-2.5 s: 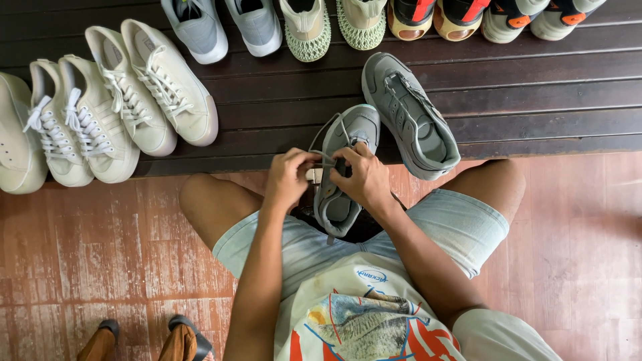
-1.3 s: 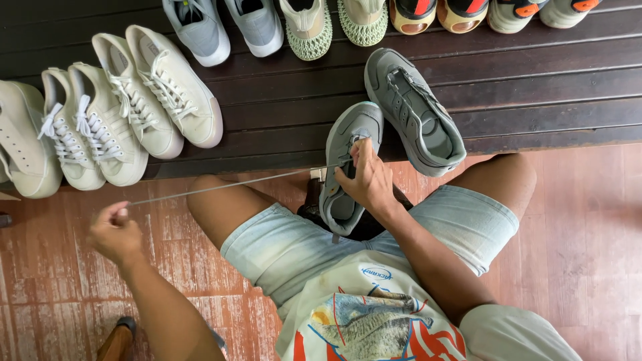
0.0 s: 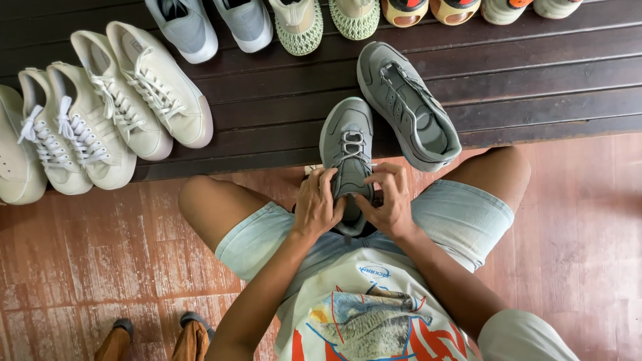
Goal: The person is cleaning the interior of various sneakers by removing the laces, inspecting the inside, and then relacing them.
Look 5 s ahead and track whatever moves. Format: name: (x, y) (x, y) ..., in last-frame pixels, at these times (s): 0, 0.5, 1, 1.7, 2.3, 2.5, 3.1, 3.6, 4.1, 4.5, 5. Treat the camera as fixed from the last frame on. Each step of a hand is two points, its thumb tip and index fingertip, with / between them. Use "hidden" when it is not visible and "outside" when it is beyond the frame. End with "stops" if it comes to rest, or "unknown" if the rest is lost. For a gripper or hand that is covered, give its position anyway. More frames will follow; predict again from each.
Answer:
grey sneaker with teal toe trim: (347, 165) (347, 165) (336, 156) (334, 159) (334, 159) (334, 159) (334, 159) (334, 159) (334, 159) (341, 161) (350, 157)
grey shoelace: (350, 150) (350, 150) (350, 150) (333, 151) (333, 159) (337, 169) (338, 171) (336, 168) (385, 171) (351, 159) (371, 173)
left hand: (342, 193)/(336, 169) (349, 200)/(335, 178) (323, 180)/(323, 162) (334, 187)/(316, 163) (318, 197)/(329, 191) (324, 200)/(341, 208) (326, 206)/(327, 226) (247, 183)/(253, 195) (321, 209)/(293, 159) (315, 194)/(318, 155) (360, 201)/(356, 190)
right hand: (359, 190)/(367, 182) (366, 191)/(366, 185) (352, 171)/(356, 171) (367, 161)/(366, 146) (363, 177)/(356, 186) (334, 219)/(330, 219) (332, 198)/(322, 206) (411, 177)/(408, 192) (522, 185)/(517, 182) (497, 171)/(493, 176) (369, 190)/(373, 185)

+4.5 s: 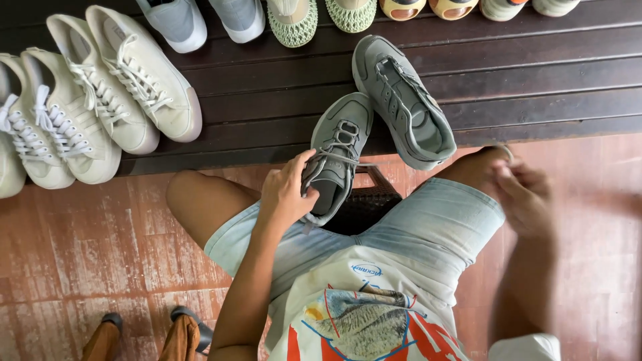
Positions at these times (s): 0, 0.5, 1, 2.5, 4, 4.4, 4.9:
grey sneaker with teal toe trim: (336, 158) (345, 154) (351, 152) (347, 155) stops
grey shoelace: (346, 156) (364, 172) (370, 171) (362, 172) (359, 167) stops
left hand: (309, 191)/(312, 152) (354, 199)/(350, 188) (354, 194)/(349, 189) (351, 195)/(349, 192) (353, 186)/(351, 187) (359, 182)/(356, 183) (354, 184)/(351, 187)
right hand: (492, 172)/(488, 177) (364, 188)/(368, 183) (365, 189)/(382, 195) (356, 191)/(357, 180) (359, 187)/(361, 175) stops

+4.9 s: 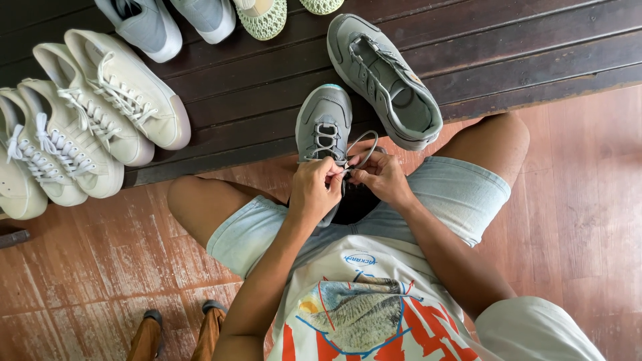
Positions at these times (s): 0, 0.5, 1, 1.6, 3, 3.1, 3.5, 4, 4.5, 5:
grey shoelace: (344, 155) (345, 156) (346, 154) (348, 163) (400, 190) (401, 187) (371, 183) (333, 146) (330, 161) (312, 148)
left hand: (342, 172)/(338, 176) (342, 176)/(342, 180) (346, 181)/(348, 168) (342, 184)/(343, 172) (339, 180)/(332, 178) (341, 181)/(333, 179) (341, 182)/(345, 170) (337, 172)/(338, 173) (345, 184)/(319, 175) (311, 191)/(298, 158)
right hand: (351, 173)/(352, 161) (351, 179)/(348, 165) (359, 185)/(362, 185) (359, 191)/(356, 182) (518, 214)/(522, 231) (530, 208)/(536, 225) (481, 203)/(489, 183) (346, 181)/(352, 174) (350, 178)/(351, 175) (330, 203)/(347, 156)

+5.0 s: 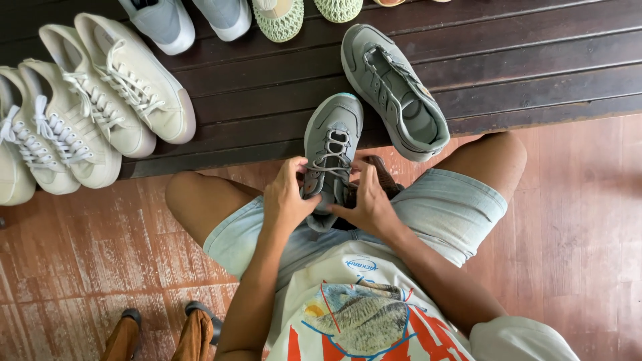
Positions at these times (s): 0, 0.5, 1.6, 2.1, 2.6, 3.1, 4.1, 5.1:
grey sneaker with teal toe trim: (331, 160) (329, 150) (326, 135) (321, 136) (318, 139) stops
grey shoelace: (333, 160) (333, 160) (293, 130) (287, 135) (255, 135) (265, 116) (265, 115) (262, 120)
left hand: (313, 197)/(304, 163) (316, 178)/(304, 143) (295, 127)/(301, 140) (299, 141)/(297, 144) (275, 150)/(282, 149) (280, 145)/(278, 138) (312, 137)/(310, 131) (305, 138)/(306, 134)
right hand: (332, 209)/(352, 164) (361, 172)/(364, 142) (359, 147)/(369, 128) (345, 142)/(360, 122) (318, 97)/(313, 93) (327, 105)/(331, 91) (320, 141)/(317, 138) (321, 132)/(315, 130)

